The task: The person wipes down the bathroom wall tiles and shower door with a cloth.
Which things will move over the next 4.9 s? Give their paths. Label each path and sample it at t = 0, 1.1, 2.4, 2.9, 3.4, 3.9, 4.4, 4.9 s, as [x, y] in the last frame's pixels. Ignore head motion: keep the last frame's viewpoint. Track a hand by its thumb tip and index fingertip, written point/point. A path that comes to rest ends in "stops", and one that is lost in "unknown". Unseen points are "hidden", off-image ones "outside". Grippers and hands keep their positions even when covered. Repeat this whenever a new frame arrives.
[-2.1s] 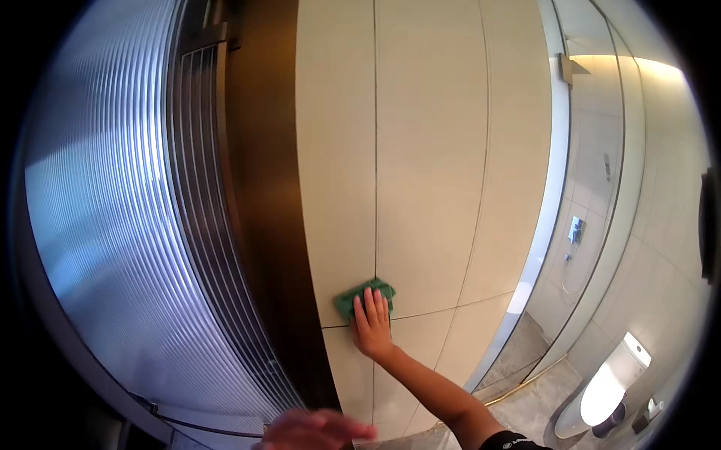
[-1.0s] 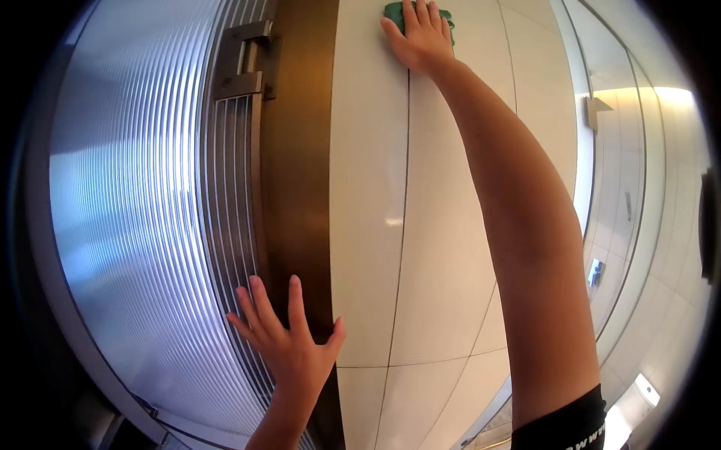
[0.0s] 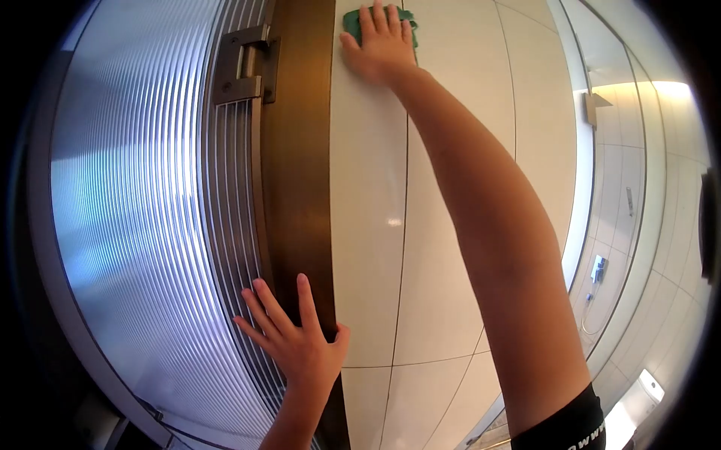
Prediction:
green cleaning cloth: [380, 26] [363, 44] [364, 60] [360, 65] [365, 71] [364, 77] [363, 83] [364, 145]
right hand: [344, 34]/[367, 2] [322, 60]/[335, 23] [326, 69]/[340, 32] [327, 73]/[342, 35] [329, 79]/[344, 40] unknown

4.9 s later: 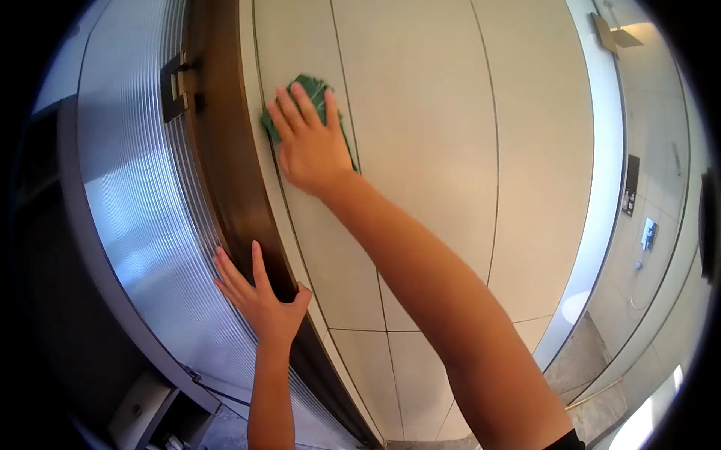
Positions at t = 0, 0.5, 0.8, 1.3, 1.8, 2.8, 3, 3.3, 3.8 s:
green cleaning cloth: [303, 112] [318, 197] [331, 249] [353, 317] [359, 294] [413, 175] [427, 143] [447, 92] [457, 290]
right hand: [282, 143]/[275, 103] [306, 235]/[292, 198] [323, 279]/[305, 252] [357, 338]/[332, 326] [364, 320]/[339, 305] [453, 41]/[444, 4] [461, 40]/[453, 3] [451, 111]/[432, 76] [470, 307]/[441, 306]

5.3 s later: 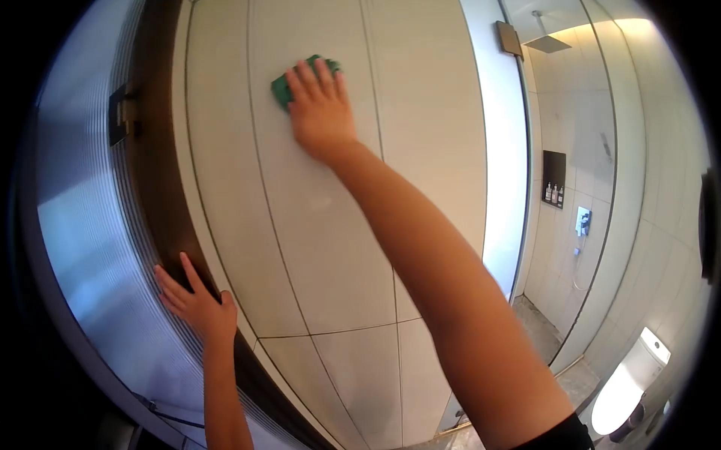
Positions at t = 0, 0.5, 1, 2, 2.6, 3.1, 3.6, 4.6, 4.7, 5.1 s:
green cleaning cloth: [306, 83] [479, 89] [244, 175] [384, 174] [459, 196] [337, 251] [471, 237] [450, 195] [453, 236] [461, 391]
right hand: [294, 102]/[291, 69] [465, 95]/[482, 75] [240, 199]/[229, 165] [370, 200]/[369, 166] [446, 218]/[452, 188] [334, 279]/[323, 251] [451, 252]/[470, 228] [447, 221]/[440, 197] [454, 259]/[444, 238] [461, 396]/[467, 384]

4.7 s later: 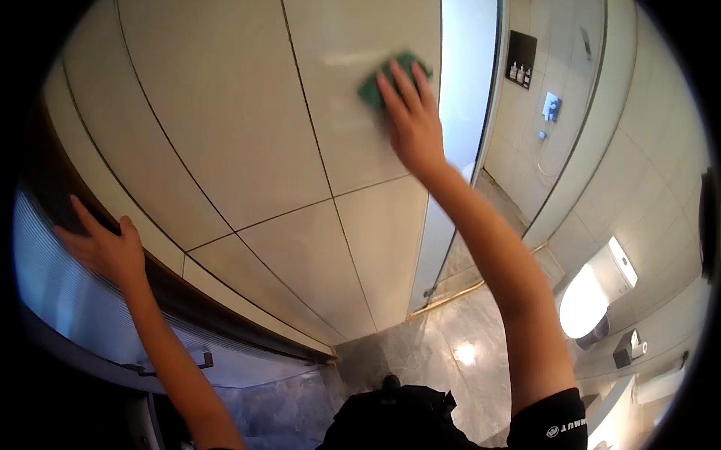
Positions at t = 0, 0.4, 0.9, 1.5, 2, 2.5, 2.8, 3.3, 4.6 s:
green cleaning cloth: [394, 81] [425, 275] [450, 367] [461, 358] [467, 249] [291, 226] [209, 261] [421, 199] [298, 344]
left hand: [111, 210]/[71, 191] [113, 210]/[70, 190] [111, 206]/[75, 192] [111, 208]/[75, 194] [116, 203]/[77, 198] [118, 204]/[78, 189] [118, 205]/[79, 189] [107, 208]/[80, 200] [258, 349]/[258, 336]
right hand: [397, 112]/[380, 83] [424, 281]/[430, 267] [451, 361]/[449, 358] [468, 351]/[461, 351] [484, 240]/[478, 238] [282, 230]/[294, 219] [210, 270]/[214, 259] [422, 190]/[434, 192] [319, 339]/[301, 328]

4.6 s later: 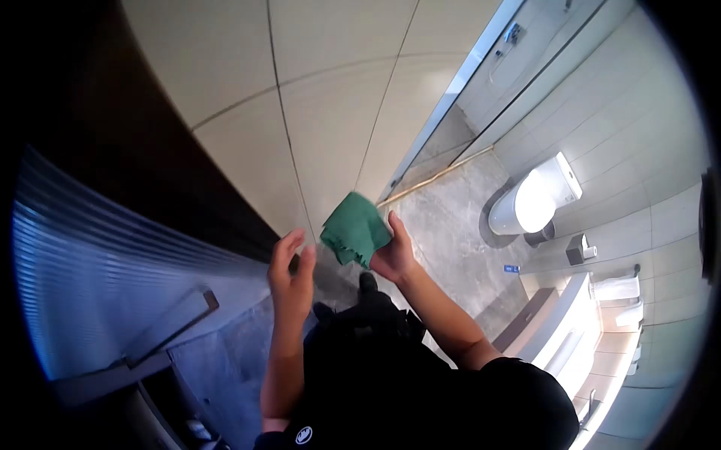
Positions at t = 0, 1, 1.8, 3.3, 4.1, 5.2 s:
green cleaning cloth: [355, 228] [333, 264] [314, 257] [273, 171] [208, 171] [245, 199]
left hand: [311, 249]/[300, 234] [312, 257]/[308, 269] [288, 263]/[291, 264] [281, 221]/[244, 206] [210, 222]/[156, 233] [197, 225]/[132, 242]
right hand: [386, 213]/[352, 210] [346, 256]/[337, 250] [322, 249]/[314, 243] [274, 191]/[280, 172] [204, 192]/[199, 141] [237, 217]/[236, 180]

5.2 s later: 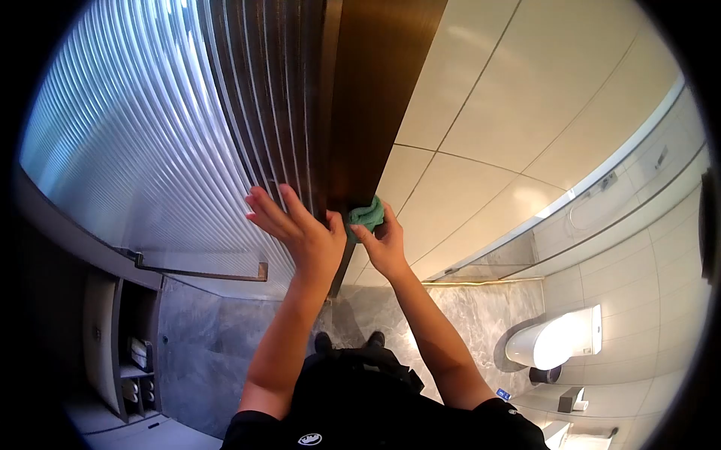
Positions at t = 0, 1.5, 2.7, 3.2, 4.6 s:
green cleaning cloth: [366, 216] [373, 239] [419, 324] [427, 335] [450, 374]
left hand: [323, 210]/[281, 184] [326, 210]/[287, 190] [331, 353]/[313, 336] [332, 378]/[318, 372] [437, 361]/[432, 358]
right hand: [352, 226]/[365, 197] [370, 242]/[377, 226] [425, 322]/[420, 313] [437, 331]/[437, 323] [463, 372]/[450, 361]

